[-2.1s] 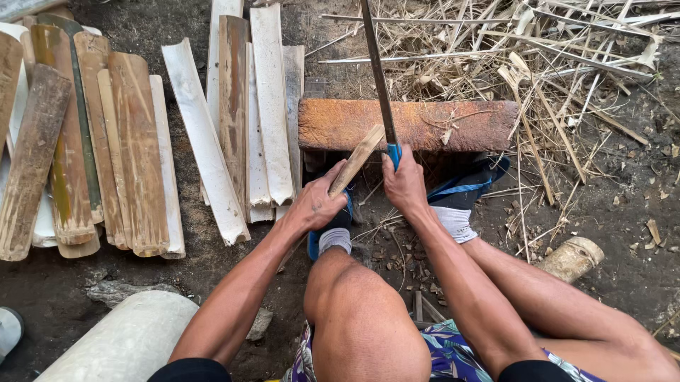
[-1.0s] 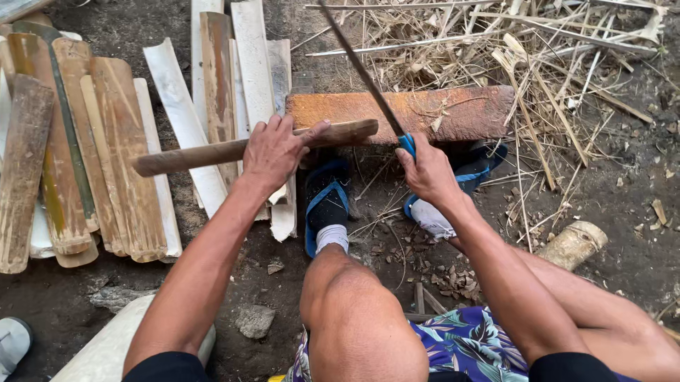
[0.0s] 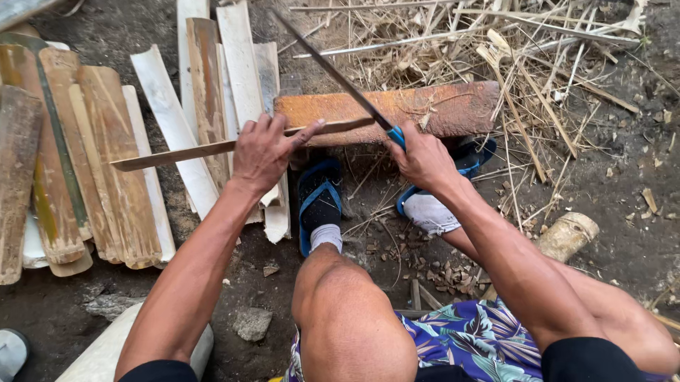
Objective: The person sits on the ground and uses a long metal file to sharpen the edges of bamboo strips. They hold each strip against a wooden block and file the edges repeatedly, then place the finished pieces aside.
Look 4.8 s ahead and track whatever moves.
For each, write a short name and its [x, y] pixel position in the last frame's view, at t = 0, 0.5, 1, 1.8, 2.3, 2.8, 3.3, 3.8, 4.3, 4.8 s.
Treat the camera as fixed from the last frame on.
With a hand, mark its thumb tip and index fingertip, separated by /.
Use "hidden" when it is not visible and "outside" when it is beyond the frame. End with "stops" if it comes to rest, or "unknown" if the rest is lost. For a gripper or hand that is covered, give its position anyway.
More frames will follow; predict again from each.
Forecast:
machete with blue handle: [347, 87] [351, 83] [365, 104] [345, 91] [346, 91] [344, 103] [371, 112] [379, 118] [388, 118] [362, 100]
brown bamboo slat with white inside: [244, 144] [252, 153] [305, 185] [311, 201] [313, 195] [309, 198] [287, 184] [301, 137] [316, 171] [311, 192]
left hand: [291, 131]/[325, 123] [293, 134]/[329, 120] [335, 194]/[315, 136] [327, 184]/[324, 160] [325, 183]/[319, 160] [326, 186]/[318, 160] [315, 187]/[292, 149] [296, 178]/[319, 158] [308, 200]/[313, 171] [309, 209]/[312, 189]
right hand: [389, 143]/[402, 139] [384, 135]/[398, 129] [378, 167]/[386, 168] [358, 152]/[370, 146] [361, 159]/[372, 151] [358, 164]/[367, 159] [384, 178]/[392, 175] [388, 185]/[398, 179] [397, 183]/[406, 176] [371, 161]/[384, 155]

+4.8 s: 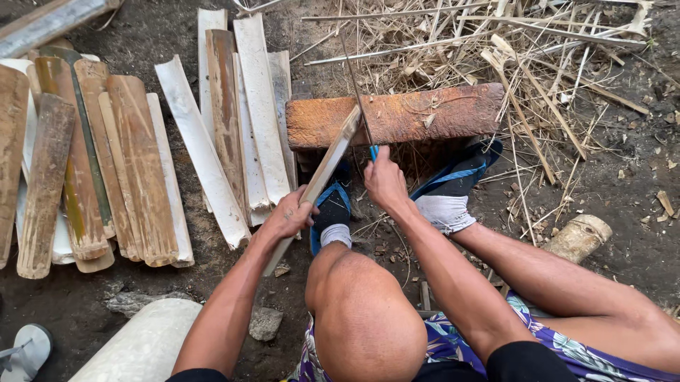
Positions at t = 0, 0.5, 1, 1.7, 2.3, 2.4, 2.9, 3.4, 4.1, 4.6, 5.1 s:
machete with blue handle: [359, 104] [403, 118] [381, 76] [354, 88] [356, 87] [358, 92] [349, 79] [357, 89] [351, 78] [349, 82] [363, 71]
brown bamboo slat with white inside: [312, 191] [256, 72] [235, 71] [241, 74] [243, 81] [239, 108] [303, 183] [304, 180] [236, 122] [240, 116] [246, 128]
left hand: [310, 207]/[313, 190] [298, 122]/[278, 76] [316, 108]/[290, 66] [320, 109]/[293, 67] [320, 114]/[291, 75] [321, 122]/[290, 86] [346, 147]/[316, 132] [347, 144]/[317, 129] [283, 119]/[263, 110] [279, 107]/[282, 110] [277, 115]/[281, 112]
right hand: [370, 161]/[382, 156] [400, 172]/[407, 168] [389, 158]/[400, 143] [378, 152]/[388, 143] [379, 147]/[390, 144] [379, 149]/[390, 143] [369, 140]/[382, 138] [371, 140]/[387, 132] [381, 147]/[390, 138] [383, 143]/[392, 137] [389, 137]/[396, 141]

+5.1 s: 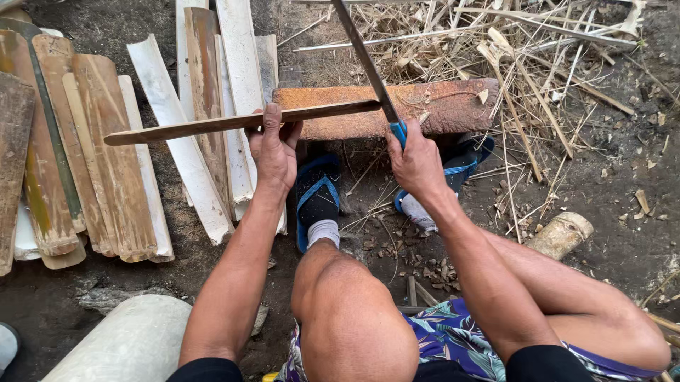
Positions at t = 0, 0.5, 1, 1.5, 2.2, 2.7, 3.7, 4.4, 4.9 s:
machete with blue handle: [368, 66] [368, 77] [349, 82] [393, 79] [383, 80] [368, 71] [363, 73] [376, 75] [364, 66]
brown bamboo slat with white inside: [242, 122] [254, 152] [269, 153] [306, 191] [312, 204] [315, 199] [306, 187] stops
left hand: [277, 110]/[279, 105] [277, 132]/[275, 134] [283, 160]/[296, 123] [316, 197]/[316, 156] [323, 202]/[321, 164] [322, 201]/[321, 161] [315, 200]/[318, 154] [312, 188]/[313, 166] [308, 189]/[309, 166]
right hand: [392, 137]/[398, 141] [378, 153]/[389, 145] [364, 157]/[374, 153] [377, 147]/[388, 141] [373, 148]/[382, 142] [378, 144]/[388, 141] [394, 155]/[399, 152] [379, 158]/[391, 141] [370, 148]/[379, 140]

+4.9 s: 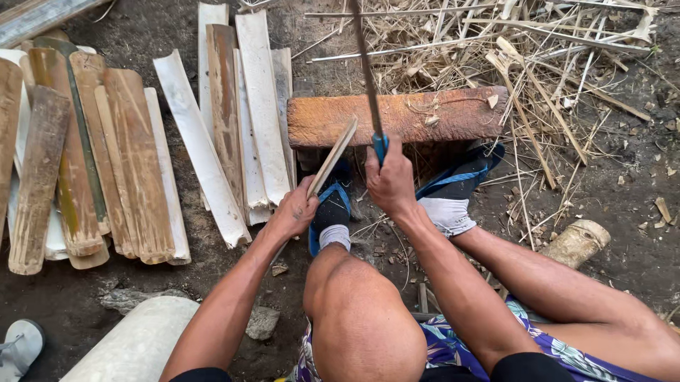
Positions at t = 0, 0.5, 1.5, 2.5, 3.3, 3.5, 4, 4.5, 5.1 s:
machete with blue handle: [368, 76] [376, 74] [361, 78] [290, 122] [216, 150] [241, 139] [455, 50] outside outside
brown bamboo slat with white inside: [310, 196] [313, 198] [308, 218] [215, 243] [99, 248] stops
curved bamboo slat with white inside: [202, 149] [202, 149] [202, 149] [202, 149] [202, 149] [175, 131] [207, 26] [545, 147] [572, 175]
left hand: [313, 196]/[314, 173] [314, 199]/[318, 181] [318, 191]/[323, 185] [282, 205]/[247, 173] [240, 181]/[207, 165] [217, 176]/[201, 164] [293, 61]/[229, 21] [557, 179]/[643, 61] [539, 208]/[646, 122]
right hand: [373, 156]/[383, 148] [372, 152]/[384, 140] [371, 158]/[381, 148] [341, 180]/[348, 167] [273, 187]/[280, 172] [298, 180]/[305, 166] [457, 180]/[473, 146] [643, 295]/outside [651, 304]/[660, 257]

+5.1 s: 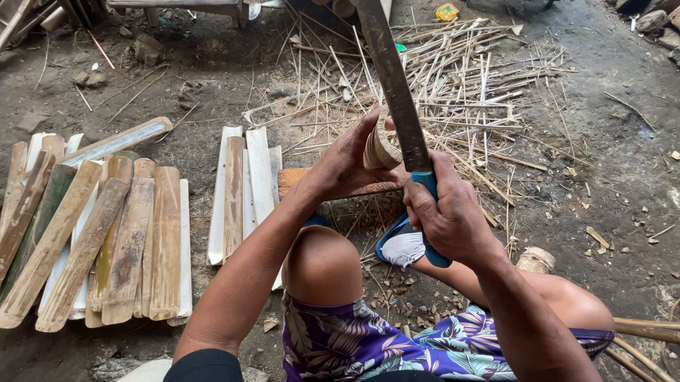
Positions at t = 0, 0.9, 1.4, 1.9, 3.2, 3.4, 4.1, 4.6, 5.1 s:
machete with blue handle: [396, 90] [369, 83] [365, 91] [356, 110] [367, 139] [360, 176] [370, 97] [369, 93] [331, 113]
curved bamboo slat with white inside: [381, 146] [381, 143] [375, 142] [355, 124] [331, 56] [329, 62] [295, 122] [303, 122] [305, 121]
left hand: [393, 181]/[379, 107] [391, 177]/[369, 107] [379, 188]/[350, 114] [317, 20]/[308, 49] [342, 61]/[330, 32] [331, 61]/[306, 34] [250, 62]/[263, 64] [254, 60]/[248, 39] [260, 55]/[249, 26]
right hand: [410, 181]/[410, 160] [408, 188]/[422, 174] [405, 176]/[421, 163] [383, 151]/[396, 143] [368, 172]/[372, 167] [358, 191]/[369, 176] [360, 168]/[361, 165] [367, 156]/[367, 154] [359, 185]/[363, 187]

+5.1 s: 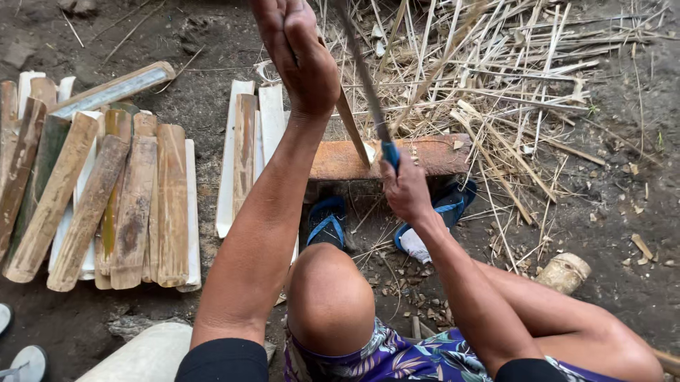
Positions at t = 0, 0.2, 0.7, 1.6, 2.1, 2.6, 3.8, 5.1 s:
machete with blue handle: [364, 80] [383, 156] [380, 170] [361, 101] [358, 110] [361, 112] [394, 168] [355, 103]
curved bamboo slat with white inside: [340, 100] [341, 98] [329, 90] [337, 126] [330, 118] [331, 117] [308, 115] [336, 111]
left hand: [292, 10]/outside [295, 15]/outside [269, 2]/outside [329, 85]/[322, 67] [295, 77]/[303, 60] [290, 70]/[300, 52] [241, 73]/[247, 53] [335, 88]/[290, 79]
right hand: [388, 168]/[391, 169] [384, 182]/[392, 180] [399, 209]/[409, 211] [387, 195]/[393, 181] [389, 201]/[397, 189] [385, 199]/[393, 190] [394, 206]/[403, 198] [378, 199]/[386, 191]

